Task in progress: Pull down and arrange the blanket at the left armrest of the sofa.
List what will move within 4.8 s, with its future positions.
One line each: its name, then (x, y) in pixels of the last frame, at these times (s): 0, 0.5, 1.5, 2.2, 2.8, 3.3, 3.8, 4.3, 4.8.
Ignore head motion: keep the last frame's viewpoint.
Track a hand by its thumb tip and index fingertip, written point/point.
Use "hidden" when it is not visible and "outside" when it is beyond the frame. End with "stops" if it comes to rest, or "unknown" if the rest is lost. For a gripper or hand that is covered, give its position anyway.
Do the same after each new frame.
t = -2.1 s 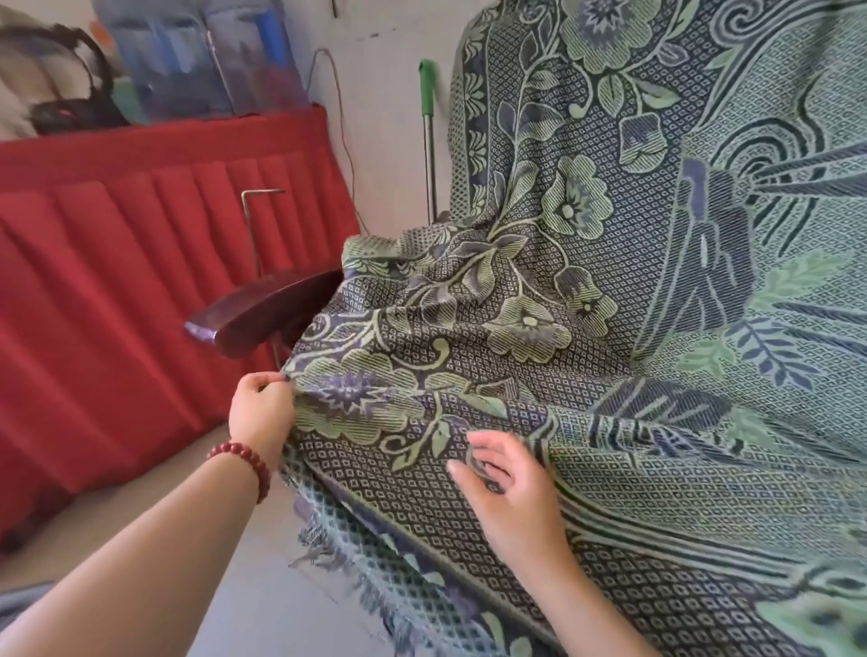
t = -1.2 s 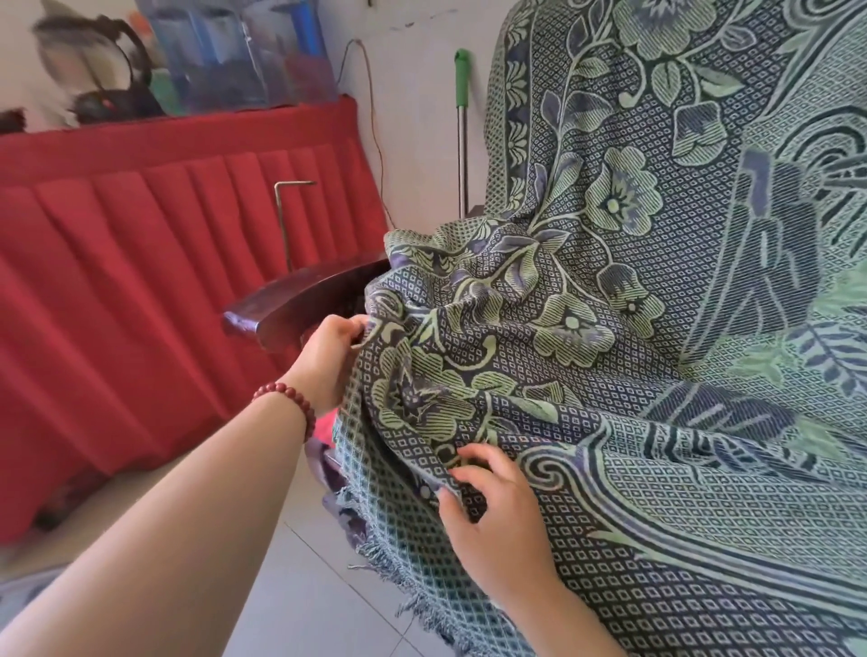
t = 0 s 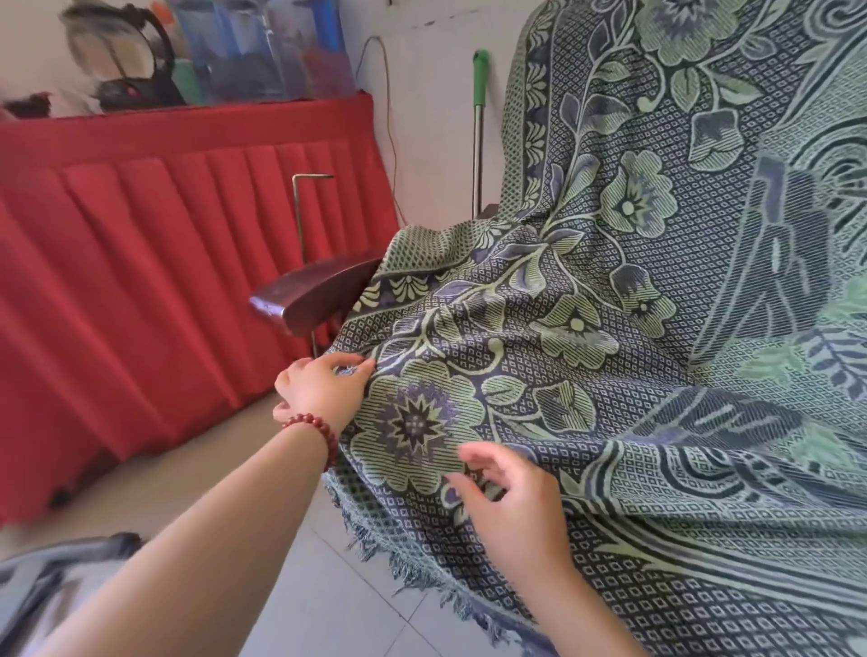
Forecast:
green and navy patterned blanket: (657, 359) (625, 354) (654, 352) (643, 364) (636, 365) (627, 363) (651, 363) (651, 369) (673, 379)
left hand: (373, 351)/(365, 359) (362, 355)/(360, 361) (353, 333)/(361, 346) (350, 345)/(351, 345) (316, 340)/(326, 354) (362, 346)/(356, 342) (323, 376)/(328, 379) (379, 342)/(364, 343) (365, 348)/(354, 343)
right hand: (447, 471)/(453, 444) (467, 465)/(465, 457) (462, 454)/(464, 447) (449, 448)/(458, 416) (441, 454)/(437, 447) (423, 454)/(432, 433) (458, 448)/(453, 452) (456, 451)/(457, 446) (461, 459)/(460, 449)

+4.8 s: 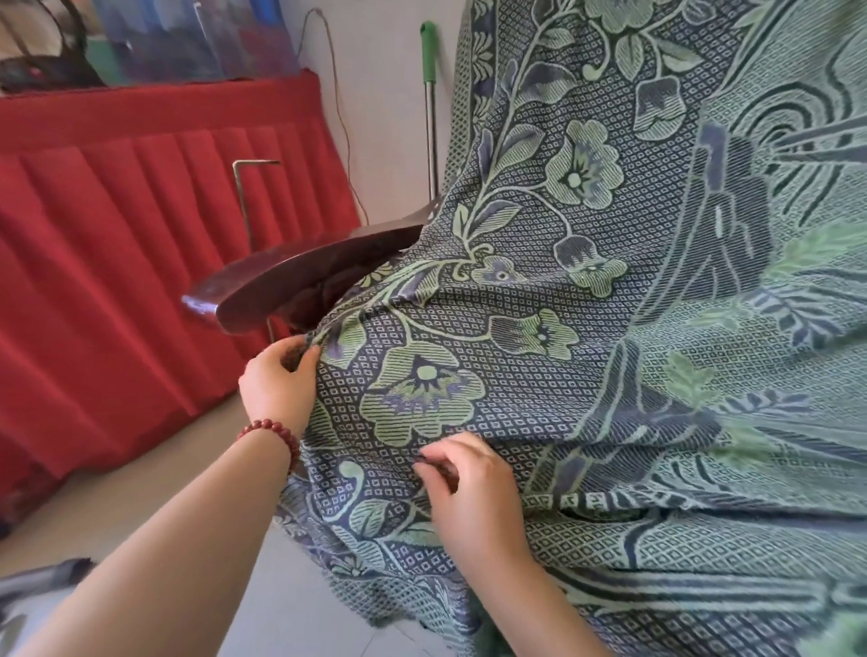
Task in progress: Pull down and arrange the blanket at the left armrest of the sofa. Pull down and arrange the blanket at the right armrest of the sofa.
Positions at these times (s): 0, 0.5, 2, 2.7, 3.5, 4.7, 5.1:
green and navy patterned blanket: (630, 352) outside outside outside outside outside outside
left hand: (314, 342)/(303, 338) (407, 325)/(389, 313) outside outside unknown
right hand: (418, 452)/(418, 441) (449, 403)/(460, 372) outside unknown

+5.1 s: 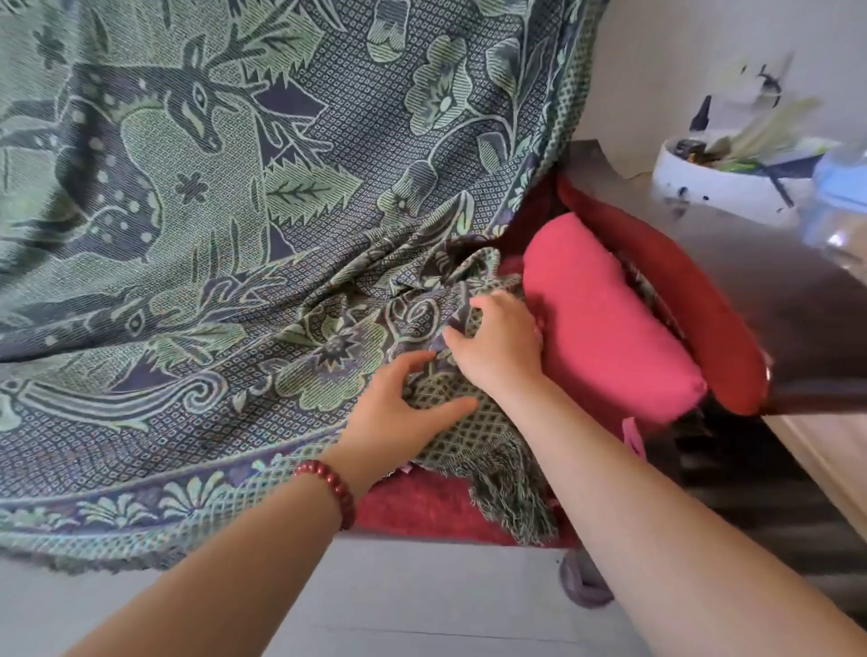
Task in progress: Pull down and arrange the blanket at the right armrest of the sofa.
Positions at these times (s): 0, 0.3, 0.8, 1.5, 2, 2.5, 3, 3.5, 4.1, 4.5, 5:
green and navy patterned blanket: (230, 264) (222, 259) (230, 262) (233, 267) (237, 275) (236, 268) (259, 263) (306, 261) (311, 263) (297, 259) (298, 265)
left hand: (477, 397)/(443, 353) (445, 390)/(451, 373) (585, 423)/(584, 415) (499, 532)/(463, 433) (434, 451)/(422, 413) (414, 413)/(415, 418) (423, 406)/(421, 406) (452, 385)/(442, 385) (530, 368)/(535, 383) (518, 359)/(502, 346) (465, 366)/(465, 383)
right hand: (446, 320)/(472, 296) (477, 331)/(479, 303) (544, 278)/(562, 250) (480, 302)/(466, 276) (530, 264)/(516, 259) (512, 272)/(509, 261) (526, 260)/(510, 250) (543, 253)/(531, 243) (543, 269)/(558, 272) (523, 228)/(509, 226) (538, 244)/(539, 232)

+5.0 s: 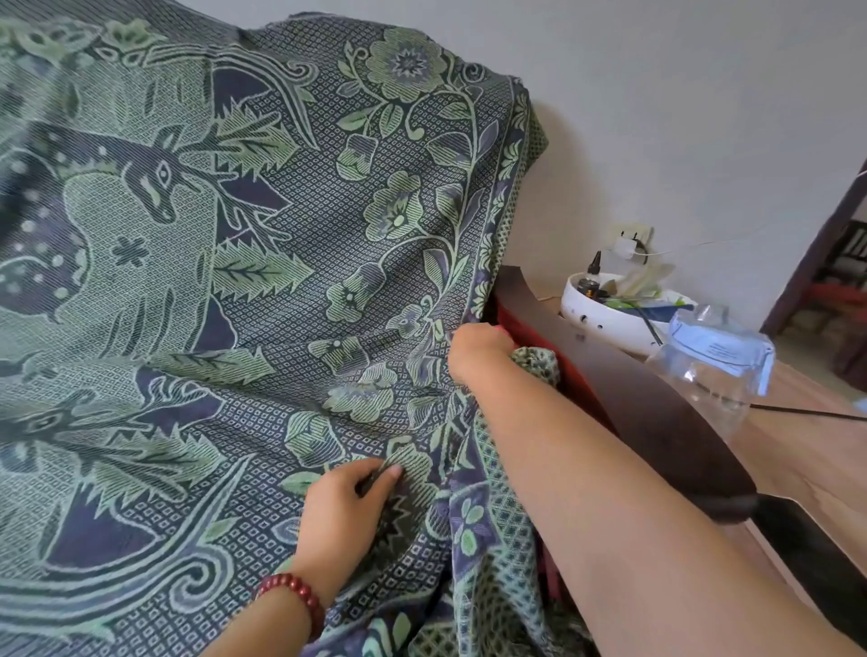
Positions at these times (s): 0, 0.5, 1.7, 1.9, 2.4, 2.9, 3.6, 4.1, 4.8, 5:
green and navy patterned blanket: (230, 339) (249, 342) (292, 336) (302, 340) (297, 338) (273, 342) (269, 337) (239, 347) (281, 312) (267, 314)
left hand: (399, 463)/(398, 481) (446, 479)/(456, 475) (698, 486)/(691, 498) (772, 533)/(755, 534) (525, 403)/(523, 394) (449, 423)/(442, 413) (436, 448)/(429, 425) (374, 404)/(381, 406) (432, 360)/(442, 359) (416, 363)/(430, 359)
right hand: (471, 352)/(472, 341) (550, 315)/(556, 306) (612, 327)/(616, 316) (663, 324)/(670, 311) (557, 325)/(564, 322) (556, 342)/(547, 345) (506, 321)/(508, 332) (438, 369)/(446, 362) (464, 380)/(492, 381) (464, 378)/(482, 365)

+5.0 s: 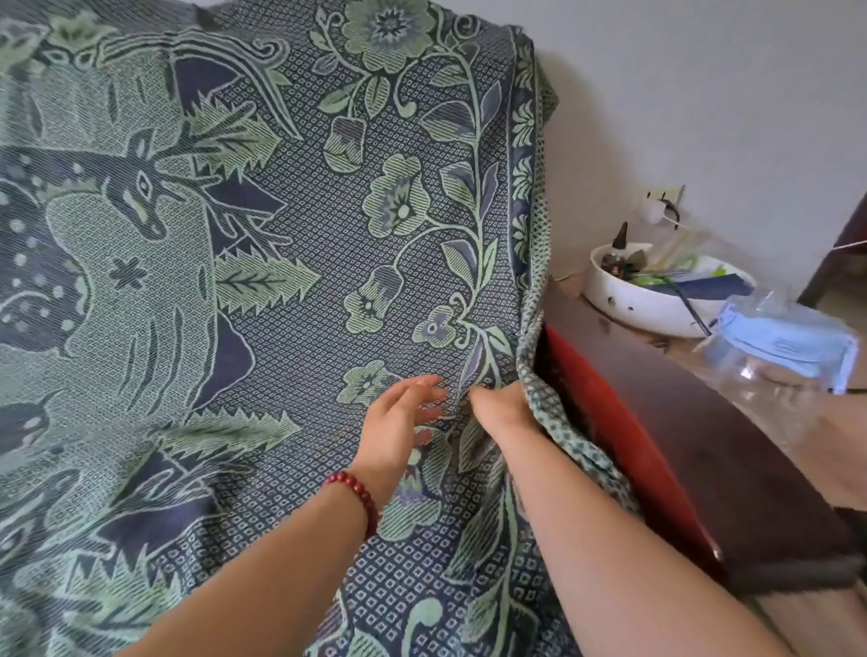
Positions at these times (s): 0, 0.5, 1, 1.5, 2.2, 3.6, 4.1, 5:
green and navy patterned blanket: (257, 339) (288, 319) (254, 329) (261, 340) (261, 329) (234, 326) (247, 336) (229, 353)
left hand: (427, 382)/(442, 376) (433, 381)/(444, 379) (379, 393)/(389, 383) (406, 391)/(411, 380) (415, 378)/(422, 366) (381, 377)/(388, 370) (401, 393)/(407, 384) (410, 401)/(416, 387)
right hand: (482, 390)/(501, 371) (485, 383)/(517, 353) (457, 413)/(511, 408) (455, 415)/(521, 384) (444, 386)/(518, 350) (469, 351)/(518, 343) (457, 399)/(515, 371) (459, 440)/(516, 408)

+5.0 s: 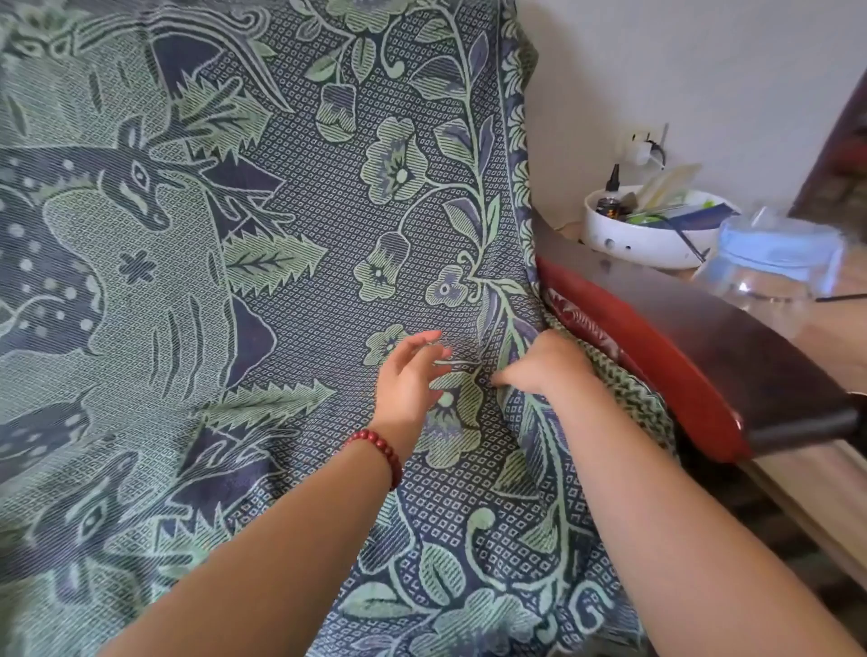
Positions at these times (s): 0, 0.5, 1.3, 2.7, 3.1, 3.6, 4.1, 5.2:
green and navy patterned blanket: (264, 325) (285, 348) (317, 343) (269, 308) (293, 293) (298, 282) (269, 295) (145, 341)
left hand: (443, 347)/(446, 334) (478, 350)/(484, 339) (491, 364)/(496, 350) (446, 336)/(462, 331) (450, 313)/(463, 308) (460, 317)/(470, 311) (427, 317)/(436, 311) (224, 378)/(229, 363)
right hand: (489, 381)/(535, 347) (511, 428)/(551, 350) (535, 443)/(542, 419) (483, 310)/(506, 283) (489, 298)/(511, 277) (492, 304)/(510, 290) (480, 311)/(512, 278) (247, 371)/(261, 348)

